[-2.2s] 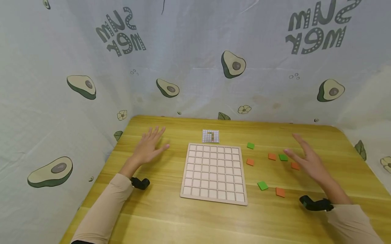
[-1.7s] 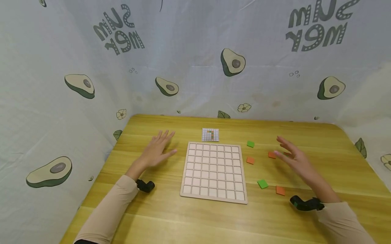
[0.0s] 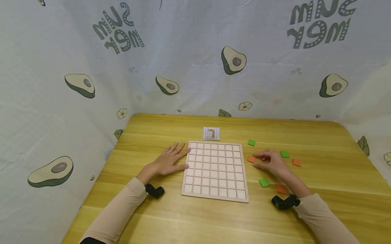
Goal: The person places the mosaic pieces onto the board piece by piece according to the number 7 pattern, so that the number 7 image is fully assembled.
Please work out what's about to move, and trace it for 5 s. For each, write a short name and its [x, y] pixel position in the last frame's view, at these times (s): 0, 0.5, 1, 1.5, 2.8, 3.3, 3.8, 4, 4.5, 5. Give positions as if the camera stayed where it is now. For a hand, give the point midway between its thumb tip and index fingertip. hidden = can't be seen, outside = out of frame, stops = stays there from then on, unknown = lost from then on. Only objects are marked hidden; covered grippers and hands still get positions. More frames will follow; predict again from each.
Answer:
orange square mosaic tile: [252, 159] [250, 160] [249, 159] [250, 155] [215, 147] [208, 151] stops
right hand: [261, 160] [259, 161] [259, 161] [260, 157] [224, 149] [217, 151] [216, 152] [216, 153] [216, 152] [228, 142]

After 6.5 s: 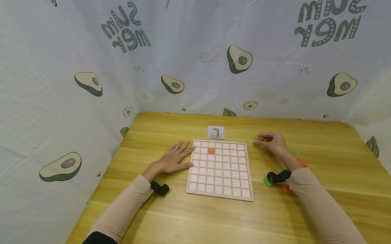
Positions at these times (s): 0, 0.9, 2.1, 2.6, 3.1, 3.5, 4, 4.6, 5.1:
green square mosaic tile: [257, 141] [257, 142] [243, 138] [229, 142] [222, 147] [219, 150] stops
right hand: [264, 139] [265, 143] [251, 140] [237, 144] [230, 150] [228, 152] [227, 152] [227, 152] [239, 143]

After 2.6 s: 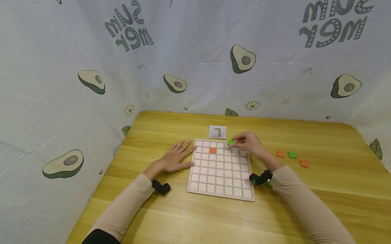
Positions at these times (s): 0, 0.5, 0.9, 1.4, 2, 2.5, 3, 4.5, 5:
green square mosaic tile: [231, 142] [224, 147] [221, 150] stops
right hand: [239, 144] [232, 150] [230, 152] [228, 152] [229, 152] [241, 143] [261, 142] [290, 152] [290, 154]

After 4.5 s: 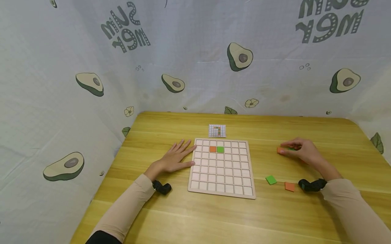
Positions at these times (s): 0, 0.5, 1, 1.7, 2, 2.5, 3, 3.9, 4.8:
orange square mosaic tile: [280, 150] [281, 150] [281, 150] [280, 145] [274, 143] [260, 141] [247, 141] [230, 147] [227, 150]
right hand: [290, 149] [290, 151] [290, 151] [290, 147] [284, 145] [270, 142] [256, 142] [237, 149] [235, 151]

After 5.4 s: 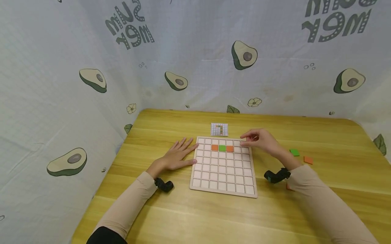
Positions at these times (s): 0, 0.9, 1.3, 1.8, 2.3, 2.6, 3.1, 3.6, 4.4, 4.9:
green square mosaic tile: [273, 179] [273, 179] [273, 179] [273, 179] [273, 179] [269, 172] [254, 158] [241, 151] [230, 154] [230, 155]
right hand: [249, 142] [280, 171] [282, 178] [281, 181] [282, 180] [278, 174] [262, 161] [249, 154] [238, 156] [238, 157]

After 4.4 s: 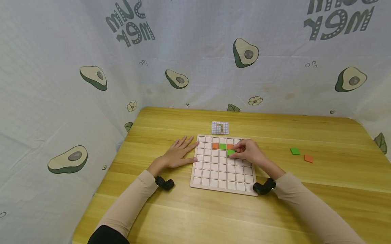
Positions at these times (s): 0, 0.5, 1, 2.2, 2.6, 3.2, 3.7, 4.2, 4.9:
orange square mosaic tile: [293, 185] [293, 185] [293, 185] [293, 185] [293, 185] [292, 184] [293, 186] [292, 181] [266, 164]
right hand: [239, 155] [239, 156] [240, 154] [293, 172] [299, 179] [302, 186] [302, 188] [300, 183] [274, 167]

